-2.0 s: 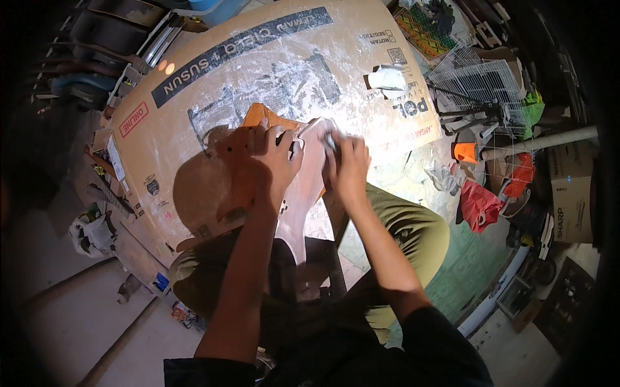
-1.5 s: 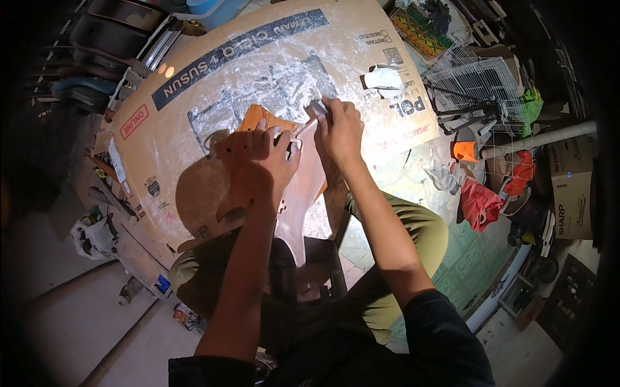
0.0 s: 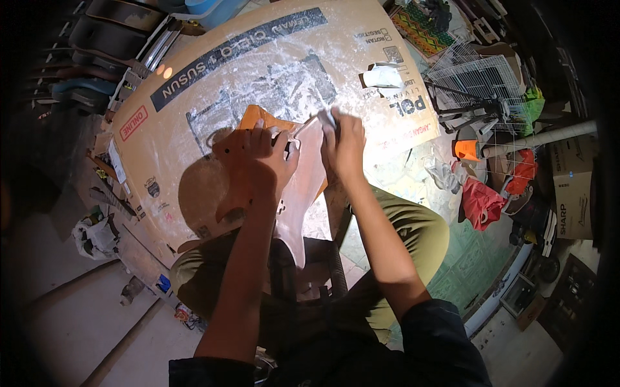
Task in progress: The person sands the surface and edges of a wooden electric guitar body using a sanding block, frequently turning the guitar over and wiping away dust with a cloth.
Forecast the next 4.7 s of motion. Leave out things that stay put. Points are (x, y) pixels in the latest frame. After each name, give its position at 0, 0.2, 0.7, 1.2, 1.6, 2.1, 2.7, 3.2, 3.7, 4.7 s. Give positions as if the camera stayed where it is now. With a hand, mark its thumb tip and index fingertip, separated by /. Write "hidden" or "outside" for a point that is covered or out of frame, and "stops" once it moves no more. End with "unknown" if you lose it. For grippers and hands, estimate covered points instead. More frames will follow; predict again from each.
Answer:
sanding block wrapped in sandpaper: (327, 120) (331, 164) (330, 121) (330, 165) (331, 173) (333, 144) (333, 170) (336, 140) (328, 130) (331, 137)
right hand: (331, 137)/(334, 117) (331, 168)/(336, 149) (333, 138)/(337, 120) (331, 166)/(336, 150) (329, 175)/(336, 158) (334, 152)/(340, 136) (333, 173)/(339, 157) (334, 152)/(341, 135) (332, 143)/(337, 125) (331, 147)/(337, 129)

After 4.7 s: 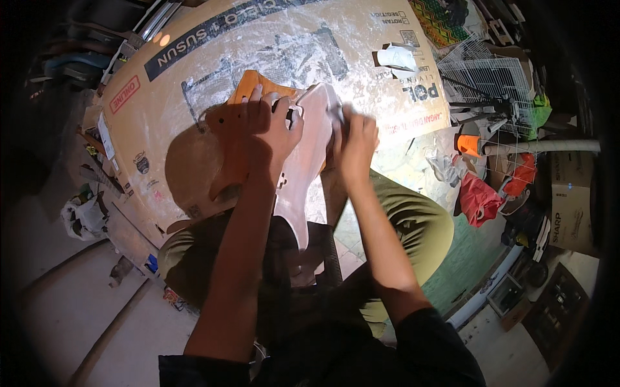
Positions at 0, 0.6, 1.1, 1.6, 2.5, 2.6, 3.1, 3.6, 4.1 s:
sanding block wrapped in sandpaper: (338, 116) (334, 141) (313, 195) (413, 113) (329, 224) (317, 228) (314, 231) (314, 222) (317, 223)
left hand: (294, 114)/(288, 98) (291, 117)/(284, 104) (285, 108)/(281, 97) (310, 126)/(320, 109) (304, 212)/(302, 183) (302, 219)/(295, 196) (299, 232)/(300, 209) (298, 215)/(300, 193) (303, 218)/(307, 195)
right hand: (337, 127)/(345, 108) (335, 142)/(342, 123) (323, 197)/(326, 178) (406, 113)/(418, 101) (347, 216)/(328, 192) (325, 224)/(310, 203) (342, 194)/(297, 197) (332, 200)/(303, 196) (336, 203)/(313, 197)

